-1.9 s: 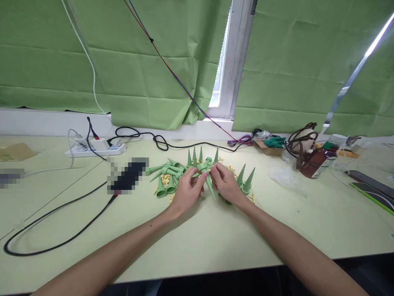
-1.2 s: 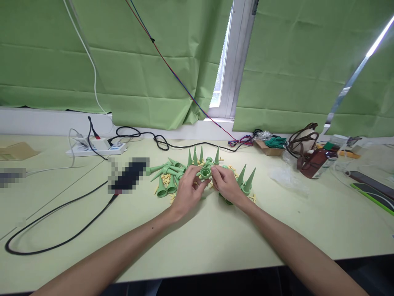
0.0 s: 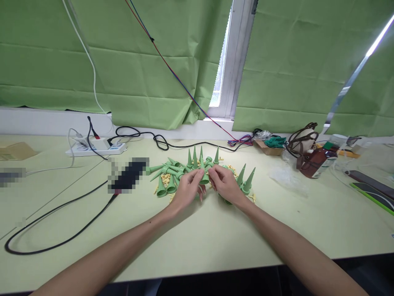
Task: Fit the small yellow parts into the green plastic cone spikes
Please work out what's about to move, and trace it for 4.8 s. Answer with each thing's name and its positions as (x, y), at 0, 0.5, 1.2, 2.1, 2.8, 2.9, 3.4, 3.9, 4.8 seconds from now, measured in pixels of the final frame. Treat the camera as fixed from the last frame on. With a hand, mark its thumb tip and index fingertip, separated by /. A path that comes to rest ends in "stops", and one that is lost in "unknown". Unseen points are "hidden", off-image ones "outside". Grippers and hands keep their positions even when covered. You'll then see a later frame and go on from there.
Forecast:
green plastic cone spike: (205, 176) (203, 169) (205, 173) (206, 175) (210, 179) (210, 179) (206, 174) (205, 173) (204, 165)
left hand: (206, 170)/(206, 182) (210, 176)/(207, 179) (210, 180)/(209, 177) (203, 170)/(206, 180) (209, 174)/(208, 182) (210, 174)/(207, 182) (209, 179)/(207, 177) (207, 177)/(203, 173) (209, 173)/(209, 169)

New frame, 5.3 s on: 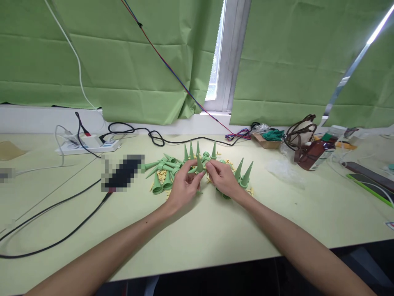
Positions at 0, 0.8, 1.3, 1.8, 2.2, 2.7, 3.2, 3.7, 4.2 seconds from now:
green plastic cone spike: (199, 164) (204, 169) (207, 175) (207, 173) (202, 168) stops
left hand: (206, 173)/(203, 165) (196, 164)/(194, 167) (205, 171)/(200, 181) (208, 173)/(202, 176) (208, 177)/(196, 178) (204, 175)/(201, 172) (199, 164)/(201, 176) (202, 169)/(202, 176) (206, 174)/(204, 172)

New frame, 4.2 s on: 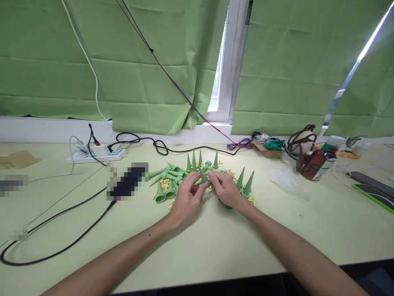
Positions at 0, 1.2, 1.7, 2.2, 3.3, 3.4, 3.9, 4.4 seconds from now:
left hand: (209, 183)/(208, 180) (203, 183)/(207, 172) (206, 179)/(204, 186) (208, 183)/(203, 184) (205, 175)/(207, 186) (206, 176)/(206, 186) (207, 181)/(205, 186) (205, 187)/(211, 184)

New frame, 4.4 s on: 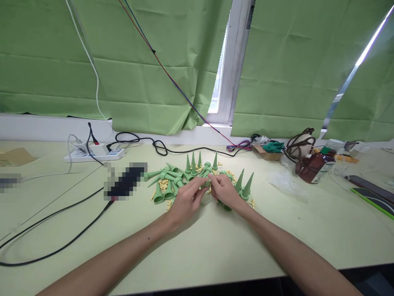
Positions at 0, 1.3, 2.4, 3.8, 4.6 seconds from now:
green plastic cone spike: (206, 183) (205, 184) (199, 179) (200, 184) (200, 179)
left hand: (204, 188)/(210, 185) (207, 179)/(199, 185) (204, 175)/(203, 186) (201, 173)/(207, 184) (205, 181)/(198, 188)
right hand: (207, 173)/(216, 195) (207, 176)/(215, 188) (200, 188)/(208, 196) (196, 192)/(211, 198) (210, 180)/(221, 190)

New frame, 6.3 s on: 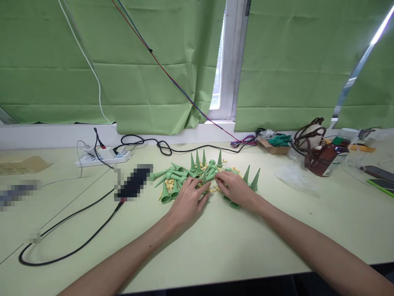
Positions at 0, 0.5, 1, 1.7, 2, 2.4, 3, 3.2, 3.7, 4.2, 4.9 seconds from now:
left hand: (207, 193)/(212, 185) (203, 191)/(208, 185) (203, 190)/(209, 179) (207, 196)/(208, 201) (207, 196)/(208, 202) (208, 197)/(208, 203) (215, 206)/(209, 216) (215, 207)/(210, 216) (214, 207)/(210, 218) stops
right hand: (219, 180)/(217, 184) (219, 183)/(216, 183) (227, 179)/(217, 180) (236, 182)/(223, 181) (223, 181)/(222, 186) (219, 187)/(219, 189) (227, 177)/(217, 165) (227, 177)/(218, 163) (229, 180)/(217, 166) (223, 178)/(216, 170) (222, 179)/(215, 174)

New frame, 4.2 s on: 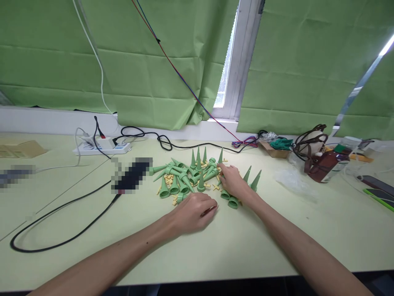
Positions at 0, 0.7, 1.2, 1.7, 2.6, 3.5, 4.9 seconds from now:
left hand: (215, 207)/(210, 217) (215, 208)/(210, 218) (208, 191)/(210, 189) (209, 192)/(207, 196) (206, 189)/(211, 188) (202, 183)/(202, 187) (203, 185)/(204, 184)
right hand: (223, 177)/(217, 168) (222, 178)/(215, 172) (217, 176)/(210, 174) (213, 187)/(206, 187) (215, 184)/(212, 187) stops

